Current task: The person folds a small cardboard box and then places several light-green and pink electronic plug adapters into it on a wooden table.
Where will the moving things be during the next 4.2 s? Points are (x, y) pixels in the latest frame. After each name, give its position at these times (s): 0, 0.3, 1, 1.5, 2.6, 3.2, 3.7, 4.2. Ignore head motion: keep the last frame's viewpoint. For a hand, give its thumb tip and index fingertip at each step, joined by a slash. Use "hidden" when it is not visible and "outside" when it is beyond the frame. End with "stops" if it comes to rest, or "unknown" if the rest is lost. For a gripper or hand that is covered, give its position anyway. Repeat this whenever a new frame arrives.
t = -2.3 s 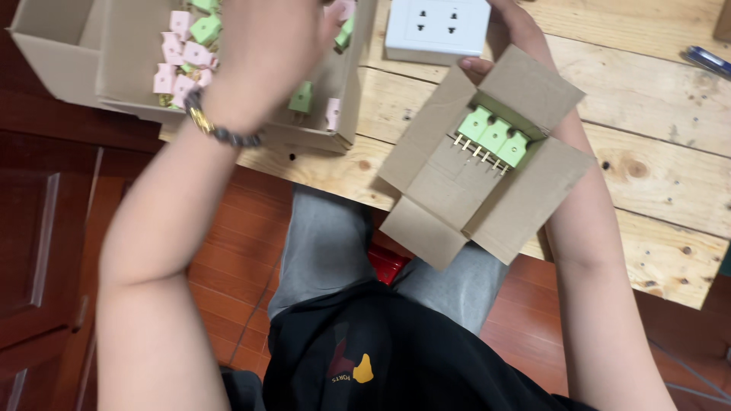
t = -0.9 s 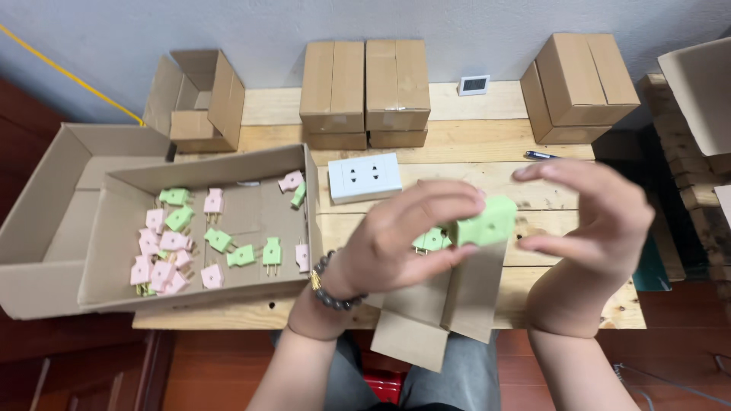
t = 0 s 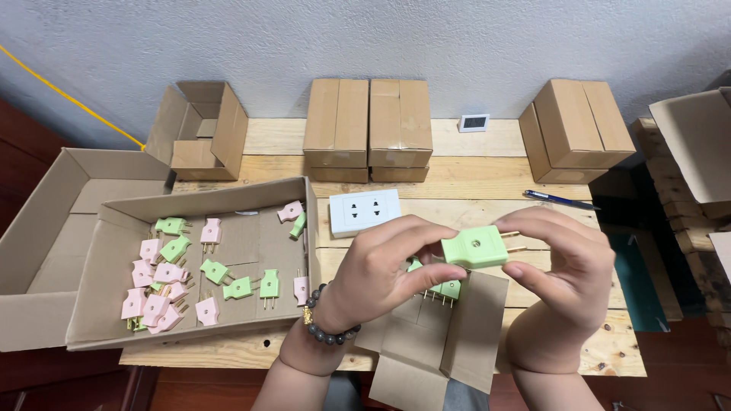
light-green plug adapter: (475, 248) (471, 240) (464, 246) (464, 239) (469, 247) (481, 231) (477, 229) (474, 233)
left hand: (456, 275)/(452, 234) (445, 240)/(457, 208) (444, 241)/(465, 214) (455, 248)/(466, 210) (453, 243)/(470, 212) (458, 255)/(451, 206) (444, 230)/(454, 214) (462, 251)/(459, 220)
right hand: (500, 262)/(501, 228) (482, 260)/(490, 228) (463, 271)/(477, 237) (459, 266)/(470, 224) (462, 270)/(477, 237) (495, 247)/(498, 218) (474, 246)/(506, 219) (477, 244)/(487, 208)

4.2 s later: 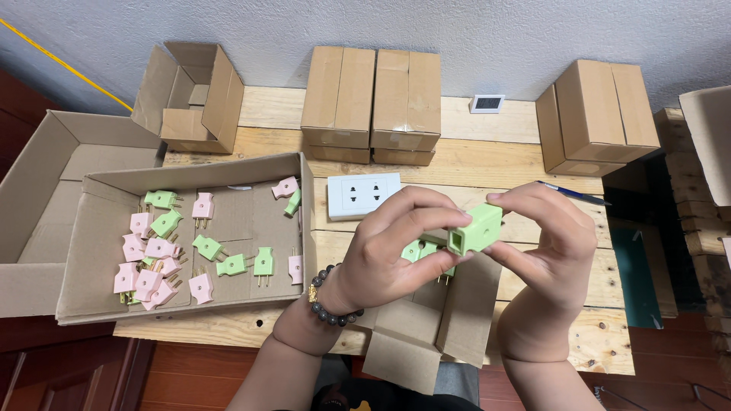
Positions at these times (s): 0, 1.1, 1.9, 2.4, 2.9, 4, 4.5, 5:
light-green plug adapter: (476, 229) (472, 234) (471, 223) (479, 241) (472, 231) (496, 248) (486, 227) (462, 250)
left hand: (462, 248)/(461, 217) (467, 243)/(464, 215) (458, 238)/(460, 206) (469, 268)/(462, 211) (451, 234)/(457, 234) (470, 269)/(477, 211) (463, 252)/(458, 198) (479, 285)/(458, 233)
right hand: (478, 240)/(492, 202) (472, 260)/(485, 220) (482, 237)/(497, 209) (507, 260)/(504, 224) (490, 241)/(500, 224) (513, 275)/(521, 238) (506, 240)/(501, 208) (483, 235)/(466, 212)

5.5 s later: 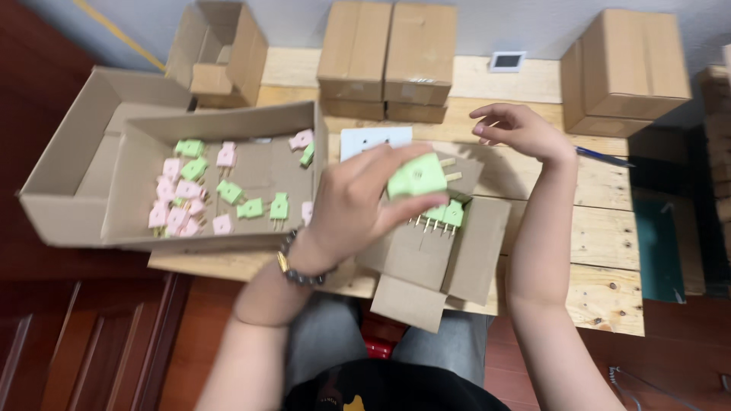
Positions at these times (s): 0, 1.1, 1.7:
light-green plug adapter: (417, 177) hidden (359, 126)
left hand: (439, 203)/(424, 149) (382, 148)/(382, 136) (357, 131)/(367, 140)
right hand: (474, 135)/(467, 119) (392, 166)/(390, 122) (393, 165)/(392, 123)

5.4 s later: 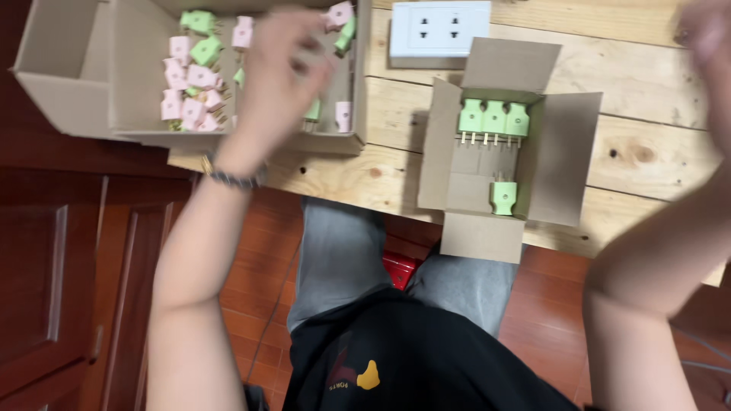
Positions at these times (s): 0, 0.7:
left hand: (326, 62)/(330, 31) (256, 72)/(250, 63)
right hand: (696, 21)/(676, 21) outside

